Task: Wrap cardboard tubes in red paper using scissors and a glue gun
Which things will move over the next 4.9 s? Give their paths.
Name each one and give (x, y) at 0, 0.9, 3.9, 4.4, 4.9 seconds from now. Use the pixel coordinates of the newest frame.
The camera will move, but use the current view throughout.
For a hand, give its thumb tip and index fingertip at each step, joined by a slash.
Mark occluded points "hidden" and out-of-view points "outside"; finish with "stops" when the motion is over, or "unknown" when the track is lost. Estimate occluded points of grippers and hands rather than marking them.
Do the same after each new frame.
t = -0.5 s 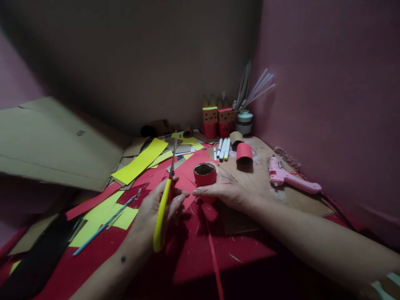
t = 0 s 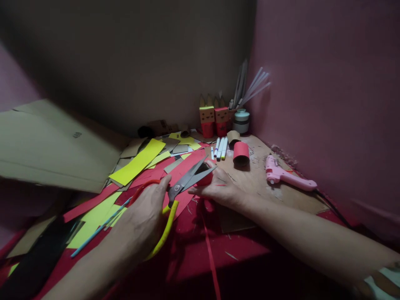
scissors with red and yellow handles: (168, 191) (174, 199) (142, 165) (137, 169) (133, 173)
red paper-wrapped tube: (204, 178) (202, 178) (237, 172) stops
right hand: (190, 193)/(198, 174) (194, 191)/(197, 176) (183, 245)/(173, 244) (187, 208)/(182, 211) (233, 138)/(226, 129)

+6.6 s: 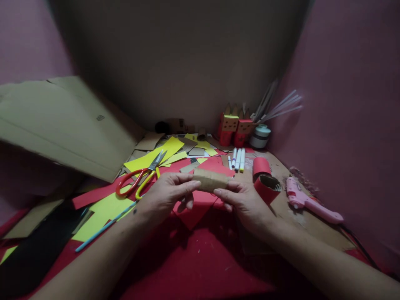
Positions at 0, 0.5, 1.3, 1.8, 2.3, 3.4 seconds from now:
bare cardboard tube: (210, 181) (210, 182) (213, 184) (212, 187) (205, 186) (192, 180)
left hand: (202, 182)/(202, 194) (207, 189)/(209, 185) (212, 191)/(222, 182) (195, 172)/(195, 170) (204, 192)/(207, 187) (198, 181)/(205, 184)
right hand: (214, 190)/(214, 193) (211, 193)/(207, 183) (215, 192)/(210, 186) (220, 189)/(213, 186) (217, 192)/(214, 190) (225, 187)/(223, 169)

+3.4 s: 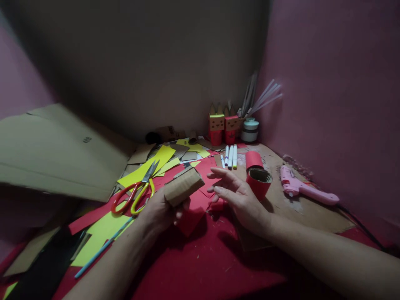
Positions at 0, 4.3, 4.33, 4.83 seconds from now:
bare cardboard tube: (184, 187) (161, 186) (160, 185) (153, 182)
large red paper sheet: (195, 207) (189, 184) (188, 184) (188, 180)
left hand: (188, 186)/(197, 188) (167, 181)/(167, 176) (168, 181)/(168, 177) (162, 178)/(164, 172)
right hand: (214, 189)/(210, 171) (213, 168)/(219, 169) (213, 168)/(219, 169) (205, 177)/(202, 173)

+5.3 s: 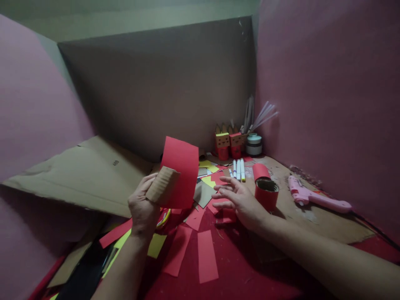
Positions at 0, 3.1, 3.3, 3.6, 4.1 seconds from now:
bare cardboard tube: (162, 186) hidden (169, 191) (183, 199) (207, 220)
large red paper sheet: (180, 172) hidden (197, 196) (202, 198) (203, 197)
right hand: (217, 188)/(219, 180) outside/(201, 245) (223, 247)/(209, 240) (215, 211)/(211, 199) (221, 213)/(216, 192)

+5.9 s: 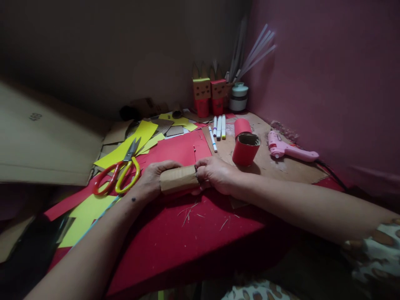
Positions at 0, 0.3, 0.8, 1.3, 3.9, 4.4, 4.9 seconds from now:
bare cardboard tube: (179, 180) (179, 180) (179, 181) (179, 181) (177, 177) (180, 178) (188, 172)
large red paper sheet: (177, 156) (177, 154) (174, 151) (176, 152) (165, 147) (167, 147) (175, 144)
left hand: (180, 182)/(184, 174) (182, 180)/(182, 172) (178, 181)/(179, 175) (178, 180)/(181, 173) (173, 178)/(178, 163) (175, 178)/(178, 162) (171, 176)/(173, 167)
right hand: (195, 180)/(195, 171) (193, 177)/(193, 168) (193, 176)/(195, 172) (193, 175)/(194, 170) (191, 172)/(191, 167) (193, 176)/(189, 175) (187, 163)/(178, 161)

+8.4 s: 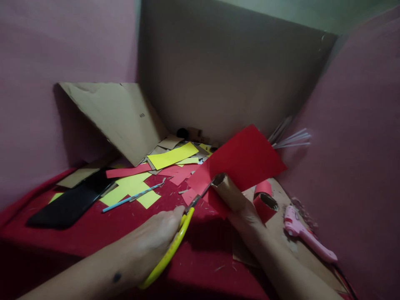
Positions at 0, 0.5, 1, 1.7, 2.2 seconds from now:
large red paper sheet: (236, 167) (232, 169) (231, 169) (228, 170) (225, 170)
right hand: (231, 182)/(232, 172) (228, 188)/(235, 173) (226, 191)/(223, 180) (228, 187)/(227, 178) (225, 189)/(224, 180)

